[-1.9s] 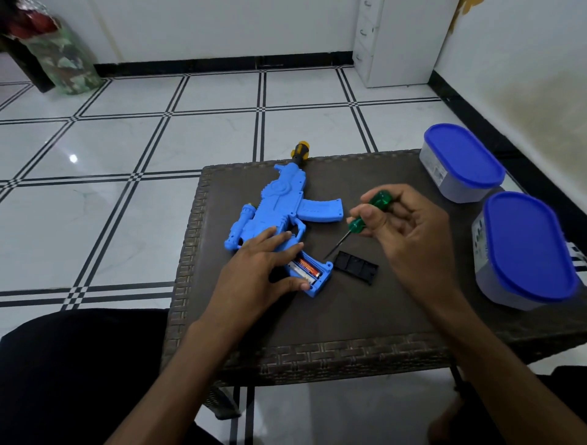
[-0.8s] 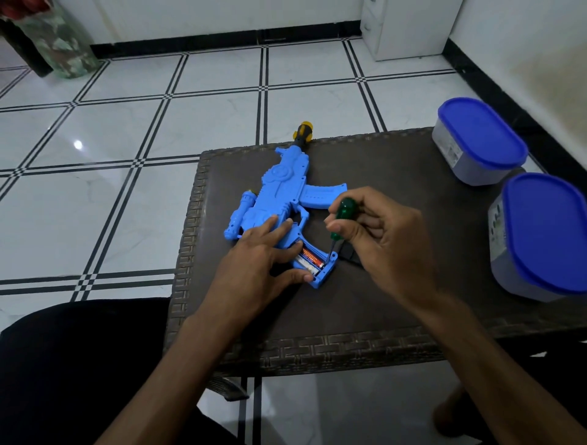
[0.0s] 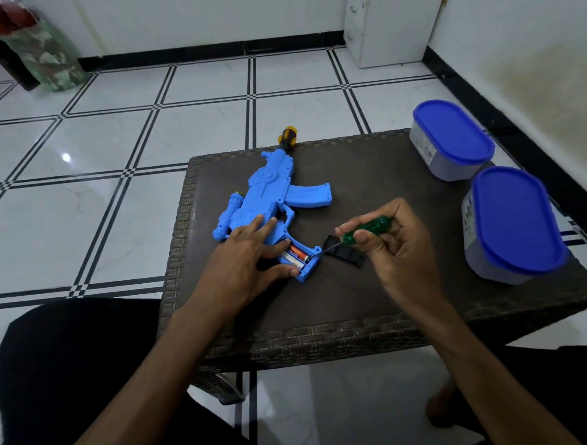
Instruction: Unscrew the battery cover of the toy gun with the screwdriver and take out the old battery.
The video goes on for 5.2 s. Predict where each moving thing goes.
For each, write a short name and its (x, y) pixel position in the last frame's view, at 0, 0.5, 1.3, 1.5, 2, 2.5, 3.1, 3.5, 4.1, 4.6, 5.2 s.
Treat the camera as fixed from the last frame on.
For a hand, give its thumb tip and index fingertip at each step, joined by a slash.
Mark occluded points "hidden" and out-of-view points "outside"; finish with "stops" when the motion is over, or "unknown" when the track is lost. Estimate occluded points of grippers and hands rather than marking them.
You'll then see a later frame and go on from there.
green-handled screwdriver: (353, 237) (370, 251) (320, 229) (319, 227) (324, 236) (388, 207) (389, 193) (341, 198) (313, 221) (312, 230) (315, 223)
red battery: (298, 253) (298, 253) (298, 253) (295, 251) (293, 248) (353, 212) (367, 200) stops
left hand: (298, 269)/(292, 237) (298, 270)/(292, 236) (293, 266)/(283, 223) (293, 265)/(283, 223) (294, 265)/(284, 224) (293, 265)/(283, 224) (293, 264)/(283, 223) (294, 267)/(293, 239) (293, 266)/(293, 250) stops
right hand: (352, 226)/(361, 220) (373, 251)/(382, 245) (305, 264)/(296, 242) (302, 261)/(293, 239) (299, 243)/(292, 239) (360, 211)/(361, 201) (377, 202)/(378, 192) (324, 201)/(321, 194) (296, 225)/(301, 215) (297, 238)/(301, 231) (299, 232)/(302, 224)

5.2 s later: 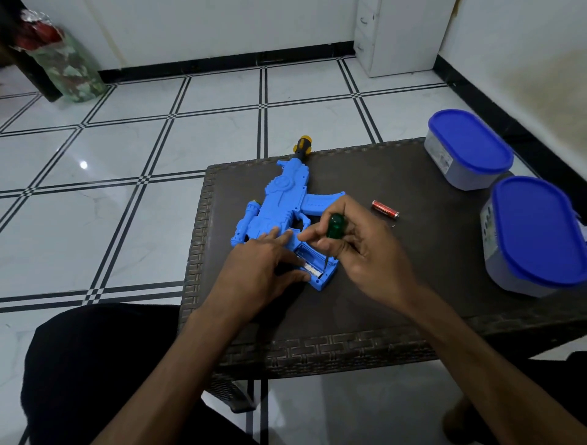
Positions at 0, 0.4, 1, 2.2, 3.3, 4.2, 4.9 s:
blue toy gun: (279, 206) (279, 205) (279, 206) (275, 205) (277, 205) (269, 194) (273, 195)
green-handled screwdriver: (335, 231) (353, 235) (379, 222) (321, 243) (416, 203) (362, 213) (337, 227)
white battery: (312, 270) (312, 270) (312, 270) (302, 259) (400, 200) hidden (404, 204)
left hand: (310, 276)/(309, 260) (311, 274)/(309, 256) (306, 278)/(299, 234) (300, 270)/(295, 233) (299, 269)/(294, 231) (282, 252)/(235, 193) (280, 250)/(244, 199)
right hand: (319, 240)/(323, 233) (334, 238)/(344, 234) (359, 229)/(365, 225) (306, 250)/(301, 251) (402, 207)/(412, 196) (346, 211)/(344, 209) (341, 221)/(338, 214)

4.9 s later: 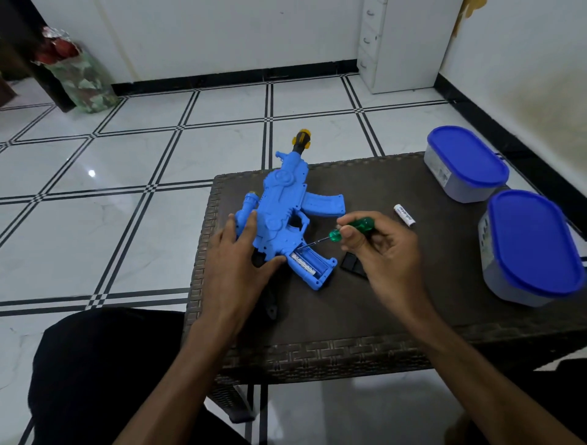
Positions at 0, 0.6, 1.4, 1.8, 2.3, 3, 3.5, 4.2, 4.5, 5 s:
green-handled screwdriver: (339, 234) (322, 236) (322, 229) (318, 229) (318, 222) (320, 222) (327, 219) (321, 243) (341, 225) (390, 220)
white battery: (304, 264) (304, 264) (304, 264) (304, 264) (304, 264) (304, 264) (304, 264) (305, 264) (318, 242) (378, 242)
left hand: (284, 256)/(251, 207) (293, 272)/(281, 246) (292, 275)/(287, 259) (299, 277)/(291, 265) (301, 279)/(295, 266) (298, 276)/(294, 258) (301, 278)/(296, 261) (279, 270)/(299, 251) (292, 271)/(295, 245) (303, 267)/(304, 243)
right hand: (343, 228)/(340, 222) (326, 222)/(319, 229) (324, 213)/(320, 219) (320, 208)/(317, 219) (320, 196)/(317, 209) (324, 196)/(318, 209) (334, 192)/(327, 205) (303, 274)/(320, 256) (316, 247)/(335, 239) (373, 242)/(385, 230)

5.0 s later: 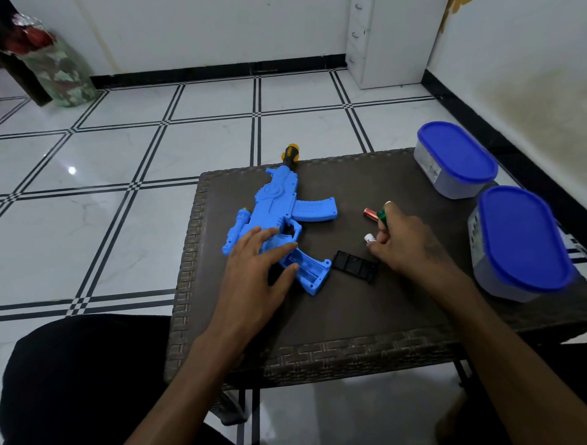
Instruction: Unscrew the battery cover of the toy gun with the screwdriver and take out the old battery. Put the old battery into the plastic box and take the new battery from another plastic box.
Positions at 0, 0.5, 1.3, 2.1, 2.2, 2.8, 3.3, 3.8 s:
green-handled screwdriver: (382, 217) (421, 236) (432, 270) stops
clear plastic box: (449, 174) (449, 174) (449, 166) (436, 166) (448, 160) (450, 161) (464, 158) (474, 153)
blue oval lid: (457, 151) (457, 151) (453, 142) (431, 153) (438, 151) (441, 150) (449, 142) (456, 136)
left hand: (294, 267)/(295, 242) (331, 252)/(334, 233) (383, 210)/(392, 203) (407, 168)/(401, 138) (419, 171)/(403, 130) (444, 171)/(395, 152) (456, 169)/(410, 163) (467, 153)/(419, 164)
right hand: (366, 240)/(378, 227) (415, 245)/(413, 218) (439, 170)/(470, 150) (488, 147)/(443, 128) (488, 141)/(446, 128) (455, 144)/(468, 152) (443, 141)/(476, 134) (474, 111)/(476, 139)

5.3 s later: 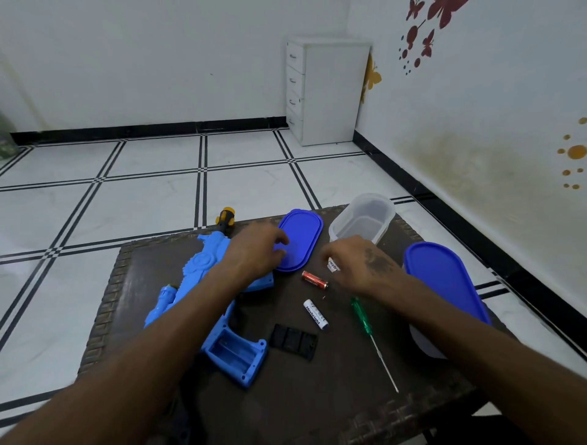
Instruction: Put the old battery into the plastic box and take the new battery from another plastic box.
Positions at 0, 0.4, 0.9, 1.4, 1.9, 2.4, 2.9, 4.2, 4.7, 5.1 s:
red battery: (315, 280) (315, 280) (315, 280) (316, 250) (357, 231) (364, 234) (364, 234) hidden hidden hidden
white battery: (333, 265) (355, 218) hidden hidden hidden hidden hidden hidden hidden hidden
white battery: (316, 314) (316, 314) (316, 314) (316, 314) (316, 314) (316, 315) (359, 224) hidden hidden hidden
clear plastic box: (361, 223) (361, 223) (361, 223) (361, 223) (361, 223) (361, 223) (361, 223) (373, 232) (369, 233) (368, 231)
blue oval lid: (297, 239) (296, 238) (295, 239) (293, 240) (295, 240) (298, 242) (300, 237) (367, 215) stops
left hand: (283, 248)/(287, 235) (295, 259)/(297, 253) (287, 265)/(297, 258) (281, 261)/(281, 255) (277, 259)/(275, 235) (273, 252)/(268, 244) (276, 237)/(281, 239) (341, 224)/(334, 209) (340, 230)/(338, 228) (339, 232)/(339, 228)
right hand: (331, 268)/(324, 262) (359, 227)/(346, 221) (335, 220)/(327, 223) (318, 249)/(320, 249) (356, 231)/(360, 221) (303, 310)/(310, 290) (353, 217)/(349, 210) (389, 208)/(393, 199) (387, 208)/(387, 203) (383, 203)/(396, 207)

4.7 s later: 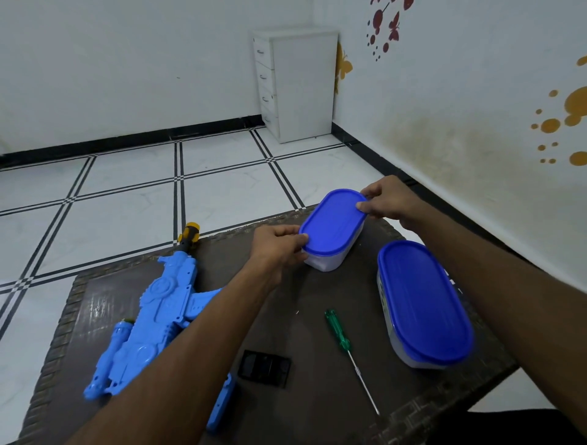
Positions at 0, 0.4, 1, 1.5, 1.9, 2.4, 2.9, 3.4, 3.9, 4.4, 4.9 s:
clear plastic box: (331, 244) (330, 242) (330, 240) (334, 244) (336, 242) (337, 240) (345, 232) stops
blue oval lid: (333, 221) (332, 221) (334, 222) (335, 222) (336, 220) (337, 218) (345, 210) stops
plastic box with blue lid: (423, 306) (423, 306) (423, 306) (423, 306) (423, 306) (423, 306) (423, 306) (421, 309) (416, 306) (407, 303) (414, 307)
left hand: (308, 237)/(307, 235) (308, 239)/(308, 234) (305, 240)/(307, 235) (305, 239)/(307, 239) (306, 240)/(308, 240) (320, 244)/(321, 240) (338, 231)/(330, 232) (343, 274)/(349, 276) (331, 281)/(336, 280) (350, 281)/(349, 280) (397, 312)/(382, 323)
right hand: (359, 207)/(360, 200) (354, 202)/(369, 205) (344, 193)/(351, 197) (357, 201)/(360, 210) (347, 206)/(362, 217) (342, 240)/(360, 223) (357, 224)/(368, 203) (399, 280)/(422, 258) (377, 289)/(405, 260) (450, 287)/(383, 246) (405, 257)/(417, 256)

